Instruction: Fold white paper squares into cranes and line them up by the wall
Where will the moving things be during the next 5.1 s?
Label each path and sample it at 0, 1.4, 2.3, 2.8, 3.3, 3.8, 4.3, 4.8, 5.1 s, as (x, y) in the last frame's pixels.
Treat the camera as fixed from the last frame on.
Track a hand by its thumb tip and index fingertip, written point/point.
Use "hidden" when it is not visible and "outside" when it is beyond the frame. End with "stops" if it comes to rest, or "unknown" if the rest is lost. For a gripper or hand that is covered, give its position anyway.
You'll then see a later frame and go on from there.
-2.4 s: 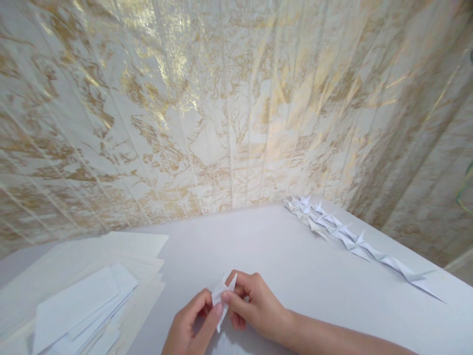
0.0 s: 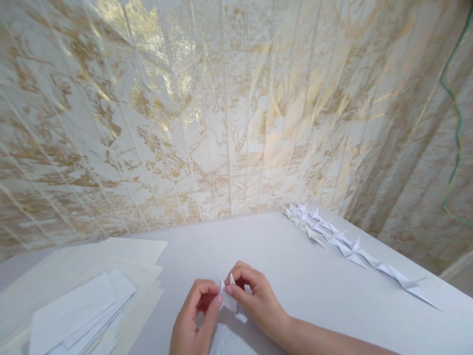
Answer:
white paper crane: (228, 297) (227, 299) (235, 294) (236, 293) (232, 292) (232, 291) (236, 302) (219, 299) (220, 301)
left hand: (220, 293)/(219, 297) (221, 290)/(223, 308) (221, 293)/(222, 306) (223, 295)/(222, 309) (227, 295)/(227, 310) (225, 296)/(221, 312) (230, 300)/(227, 316) (216, 285)/(209, 306) (217, 285)/(210, 307)
right hand: (224, 287)/(227, 294) (225, 296)/(221, 300) (222, 299)/(221, 298) (222, 300)/(226, 300) (224, 297)/(224, 300) (223, 296)/(223, 297) (224, 295)/(227, 299) (225, 289)/(219, 281) (225, 301)/(218, 302)

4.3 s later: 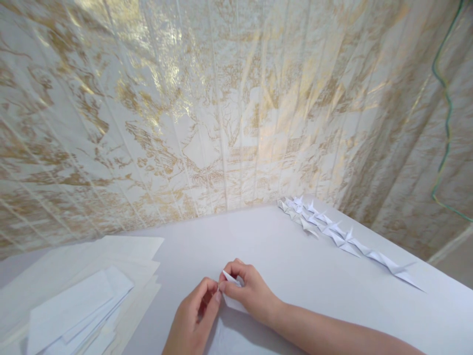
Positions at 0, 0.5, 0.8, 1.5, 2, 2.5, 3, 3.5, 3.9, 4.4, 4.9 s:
white paper crane: (231, 293) (214, 290) (215, 292) (220, 289) (220, 294) (220, 292) (218, 290) (216, 280) stops
left hand: (225, 291)/(222, 306) (211, 278)/(205, 297) (212, 277)/(206, 298) (217, 283)/(211, 282) (217, 285)/(213, 299) (213, 284)/(209, 299) (214, 282)/(208, 277) (215, 284)/(212, 291) (214, 285)/(209, 295) (215, 285)/(209, 296) (219, 284)/(216, 292)
right hand: (220, 286)/(223, 290) (220, 280)/(214, 273) (220, 292)/(213, 293) (216, 286)/(228, 282) (215, 285)/(228, 286) (217, 282)/(225, 274) (218, 284)/(218, 277) (216, 282)/(220, 286) (216, 288)/(224, 290) (216, 284)/(228, 287) (215, 288)/(230, 289)

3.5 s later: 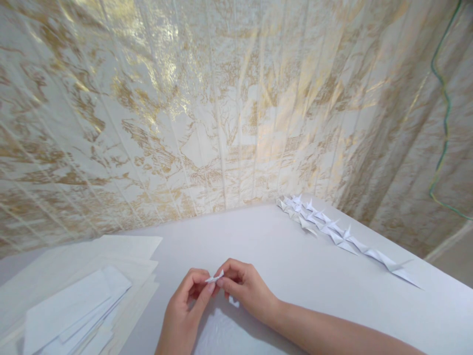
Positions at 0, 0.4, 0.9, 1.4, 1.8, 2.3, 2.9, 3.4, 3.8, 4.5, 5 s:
white paper crane: (214, 279) (214, 277) (214, 277) (216, 278) (218, 283) (220, 287) (223, 294) (222, 299) (219, 295) (214, 293) (214, 295)
left hand: (212, 283)/(210, 289) (211, 283)/(207, 294) (212, 284)/(207, 295) (217, 283)/(214, 291) (221, 287)/(219, 302) (218, 286)/(210, 286) (221, 289)/(213, 279) (222, 296)/(220, 282) (222, 293)/(217, 277) (219, 288)/(212, 275) (219, 289)/(213, 276)
right hand: (214, 281)/(218, 284) (213, 287)/(222, 289) (214, 283)/(226, 286) (212, 287)/(227, 288) (212, 288)/(215, 276) (210, 293)/(216, 284) (209, 296)/(223, 288) (214, 284)/(227, 295) (220, 270)/(222, 287) (216, 282)/(213, 287) (216, 284)/(217, 288)

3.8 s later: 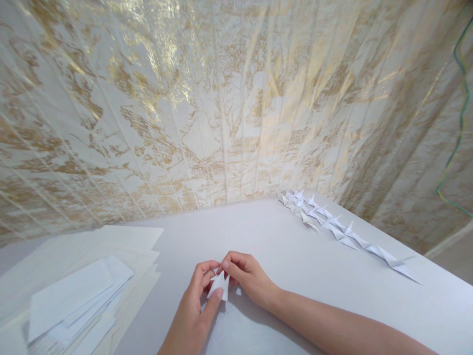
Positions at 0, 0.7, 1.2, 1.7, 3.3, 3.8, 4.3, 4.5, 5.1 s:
white paper crane: (220, 286) (216, 284) (216, 286) (214, 287) (210, 294) (208, 293) (213, 286) stops
left hand: (223, 283)/(219, 268) (221, 279)/(214, 266) (221, 280)/(215, 267) (217, 282)/(214, 267) (212, 288)/(215, 268) unknown
right hand: (222, 261)/(223, 278) (218, 273)/(215, 278) (217, 275)/(218, 279) (218, 279)/(217, 278) (219, 284)/(217, 288) (213, 287)/(220, 285) (228, 247)/(224, 262) (220, 265)/(217, 269) (216, 277)/(216, 275)

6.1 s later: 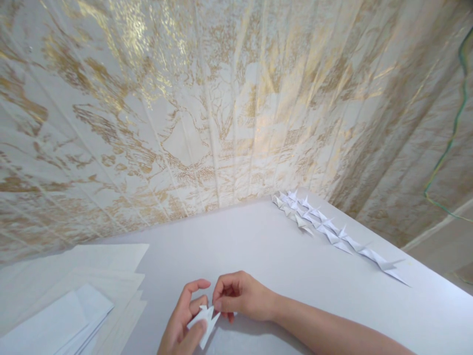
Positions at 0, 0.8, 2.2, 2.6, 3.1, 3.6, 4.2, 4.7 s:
white paper crane: (206, 319) (213, 309) (209, 291) (211, 290) (212, 315) (327, 258) (363, 258) (367, 258)
left hand: (207, 310)/(206, 286) (211, 304)/(210, 291) (201, 296)/(204, 285) (210, 299)/(211, 289) (210, 312)/(212, 302) (210, 313)/(214, 305) (212, 310)/(215, 302) (211, 308)/(215, 301)
right hand: (212, 311)/(217, 307) (213, 289)/(220, 297) (211, 296)/(221, 308) (214, 282)/(221, 287) (205, 311)/(217, 306) (317, 257)/(317, 267) (365, 253)/(361, 258) (383, 256)/(357, 252)

